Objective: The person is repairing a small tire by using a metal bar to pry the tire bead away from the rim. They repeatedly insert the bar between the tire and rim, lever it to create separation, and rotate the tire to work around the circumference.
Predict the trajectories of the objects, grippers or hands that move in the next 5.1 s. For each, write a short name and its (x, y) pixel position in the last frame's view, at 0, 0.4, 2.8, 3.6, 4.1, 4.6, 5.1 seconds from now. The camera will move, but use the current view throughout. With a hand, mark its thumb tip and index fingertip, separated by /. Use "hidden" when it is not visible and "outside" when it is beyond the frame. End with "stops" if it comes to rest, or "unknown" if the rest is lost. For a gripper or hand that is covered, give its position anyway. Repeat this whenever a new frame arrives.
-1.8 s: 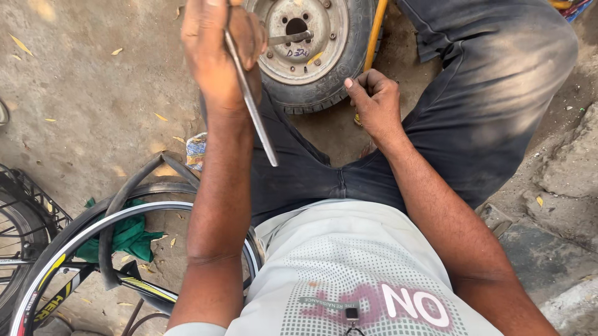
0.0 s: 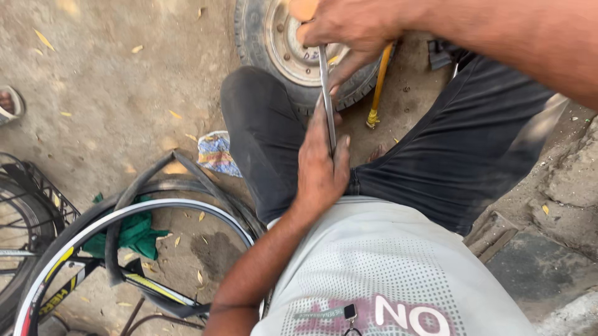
metal T-handle socket wrench: (324, 75) (309, 84) (335, 19) (379, 61) (414, 41) (406, 56) (418, 49)
left hand: (344, 137)/(316, 98) (339, 137)/(307, 115) outside (320, 28)/(326, 23) (318, 27)/(328, 22) (322, 29)/(328, 20) (323, 28)/(330, 17)
right hand: (340, 97)/(328, 51) (328, 95)/(312, 35) (313, 38)/(317, 20) (390, 101)/(395, 85) (412, 90)/(414, 79) (403, 99)/(406, 85) (405, 93)/(413, 77)

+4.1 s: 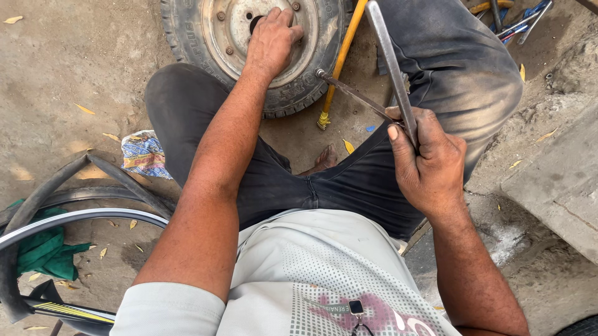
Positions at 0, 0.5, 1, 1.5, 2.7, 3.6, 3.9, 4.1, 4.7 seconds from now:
metal T-handle socket wrench: (396, 79) (387, 92) (399, 87) (392, 87) (404, 81) (324, 60) (286, 88) (260, 51) (295, 60)
left hand: (289, 38)/(299, 33) (293, 41)/(299, 32) (293, 39)/(301, 29) (294, 38)/(301, 28) (295, 39)/(303, 29) (313, 82)/(322, 61) (320, 117)/(319, 88) (310, 113)/(299, 72) (234, 90)/(227, 76)
right hand: (392, 126)/(394, 116) (383, 134)/(386, 121) (385, 128)/(394, 113) (383, 131)/(390, 115) (393, 128)/(399, 111) (328, 102)/(342, 75) (247, 119)/outside (257, 87)/(265, 3) outside

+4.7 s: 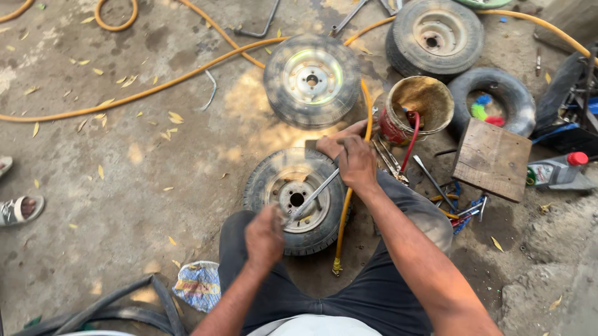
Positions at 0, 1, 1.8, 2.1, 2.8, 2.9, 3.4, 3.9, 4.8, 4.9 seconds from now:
metal T-handle socket wrench: (315, 195) (326, 203) (315, 209) (311, 216) (281, 202) (282, 198) (288, 198) (285, 201) (298, 174) (301, 172)
left hand: (278, 212)/(275, 204) (299, 236)/(299, 217) (335, 150)/(336, 132) (340, 193)/(338, 163) (221, 178)/(227, 184) (228, 156)/(231, 164) (242, 155)/(246, 157) (249, 161)/(252, 159) (271, 100)/(290, 112) (277, 97)/(296, 117)
right hand: (340, 148)/(344, 140) (354, 149)/(358, 151) (300, 244)/(302, 258) (271, 256)/(274, 255) (312, 194)/(333, 190) (314, 215)/(338, 212) (312, 219)/(330, 218) (320, 227)/(341, 226) (312, 232)/(319, 241) (307, 236)/(316, 247)

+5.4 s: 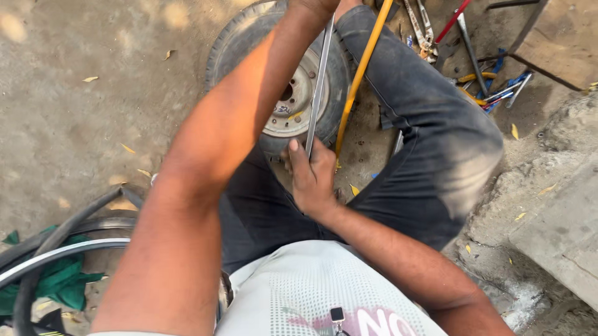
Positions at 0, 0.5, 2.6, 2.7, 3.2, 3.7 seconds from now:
metal T-handle socket wrench: (320, 79) (379, 81) (304, 54) (289, 59) (327, 23) (310, 45)
left hand: outside (208, 83)/(201, 67) (247, 6)/(252, 11) (209, 31)/(211, 25) (201, 102)/(176, 86) (211, 101)/(194, 86)
right hand: (287, 140)/(285, 156) (378, 116)/(377, 129) (316, 112)/(332, 98) (323, 92)/(325, 76) (351, 53)/(355, 30) (343, 63)/(343, 51)

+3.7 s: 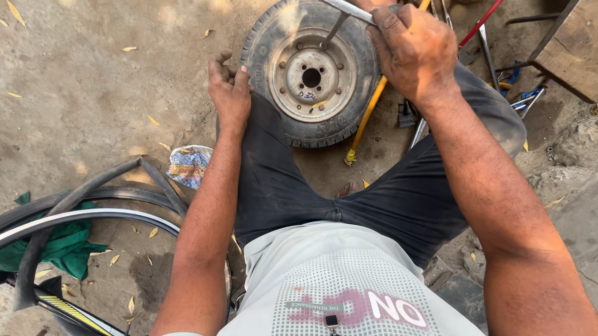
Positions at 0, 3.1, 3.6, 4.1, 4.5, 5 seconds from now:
metal T-handle socket wrench: (349, 9) (318, 21) (311, 35) (282, 4) outside (263, 38)
right hand: (378, 30)/(380, 16) (317, 46)/(340, 32) (315, 57)/(322, 49) (292, 45)/(305, 28) (304, 33)/(325, 27) (284, 52)/(306, 56)

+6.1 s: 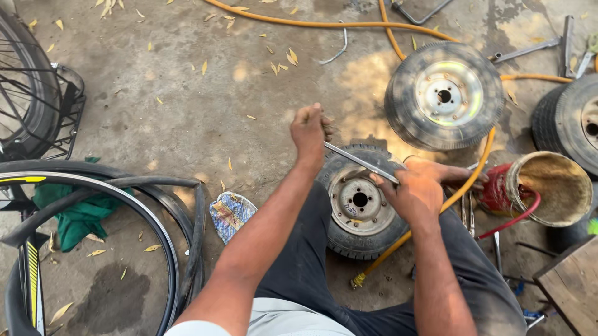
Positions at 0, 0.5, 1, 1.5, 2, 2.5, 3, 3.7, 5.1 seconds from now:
metal T-handle socket wrench: (360, 161) (363, 158) (376, 171) (371, 167) (367, 199) (365, 202) (358, 172) (362, 162) (405, 226)
left hand: (311, 107)/(317, 113) (350, 88)/(343, 96) unknown
right hand: (375, 177)/(398, 178) (379, 182)/(394, 197) (391, 182)/(411, 186) (368, 177)/(384, 178) (368, 199)/(378, 188) (369, 210)/(382, 203) (376, 185)/(401, 179) (375, 178)/(401, 176) (379, 231)/(397, 221)

